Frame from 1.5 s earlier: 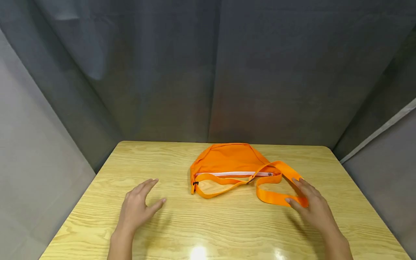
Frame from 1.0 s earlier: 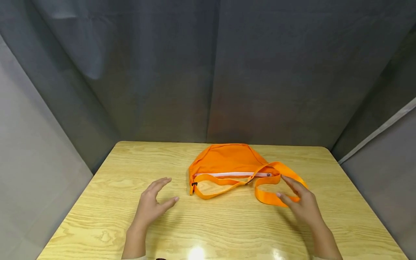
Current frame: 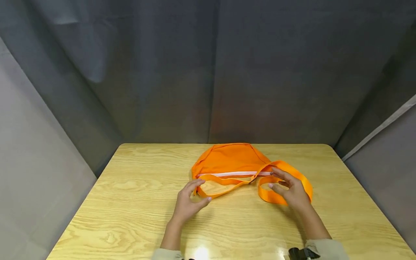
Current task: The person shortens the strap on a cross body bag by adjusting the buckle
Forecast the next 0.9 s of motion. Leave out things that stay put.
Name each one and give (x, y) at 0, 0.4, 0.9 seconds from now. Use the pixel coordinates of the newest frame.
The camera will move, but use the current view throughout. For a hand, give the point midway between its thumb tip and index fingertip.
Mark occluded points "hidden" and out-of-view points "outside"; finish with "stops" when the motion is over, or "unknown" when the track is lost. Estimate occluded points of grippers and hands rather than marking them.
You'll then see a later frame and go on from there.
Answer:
left hand: (214, 189) (224, 188) (236, 184)
right hand: (274, 175) (270, 174) (264, 171)

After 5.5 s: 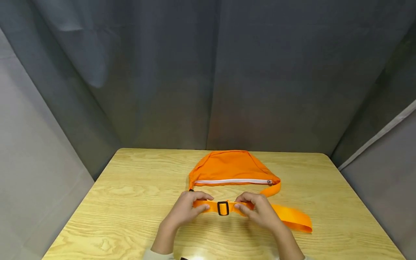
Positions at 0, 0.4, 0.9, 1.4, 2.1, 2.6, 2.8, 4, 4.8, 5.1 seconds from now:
left hand: (217, 201) (223, 213) (222, 210) (223, 212) (221, 213) (221, 214) (222, 214) (220, 212) (220, 209) (220, 208)
right hand: (239, 204) (234, 206) (233, 204) (232, 208) (232, 208) (232, 207) (230, 208) (236, 207) (235, 203) (232, 202)

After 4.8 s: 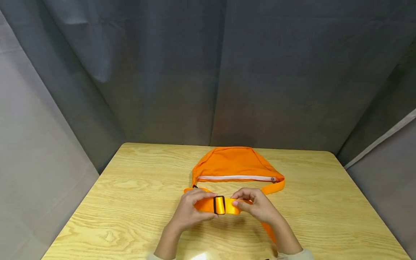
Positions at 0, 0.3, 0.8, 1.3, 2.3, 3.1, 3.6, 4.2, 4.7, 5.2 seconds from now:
left hand: (222, 205) (223, 204) (223, 205) (225, 204) (222, 202) (216, 201) (219, 202) (214, 199) (207, 199) (216, 199)
right hand: (238, 200) (235, 198) (238, 199) (235, 198) (232, 197) (231, 202) (229, 202) (229, 201) (234, 202) (230, 203)

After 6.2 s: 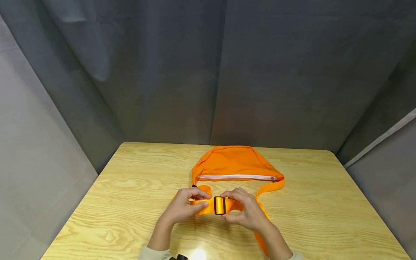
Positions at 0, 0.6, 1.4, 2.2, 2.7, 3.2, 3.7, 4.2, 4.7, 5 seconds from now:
left hand: (214, 200) (215, 200) (220, 202) stops
right hand: (228, 204) (227, 204) (227, 201) (235, 197) (231, 196) stops

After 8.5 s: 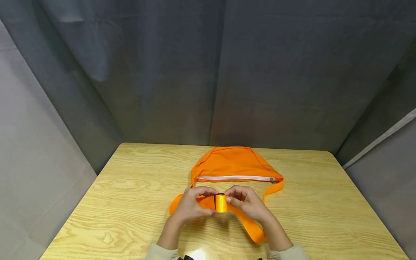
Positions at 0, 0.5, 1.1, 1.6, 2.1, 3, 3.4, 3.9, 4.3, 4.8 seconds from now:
left hand: (223, 201) (224, 199) (218, 199) (214, 200) (205, 203) (204, 196) (218, 195) (215, 195) (220, 196) (225, 199)

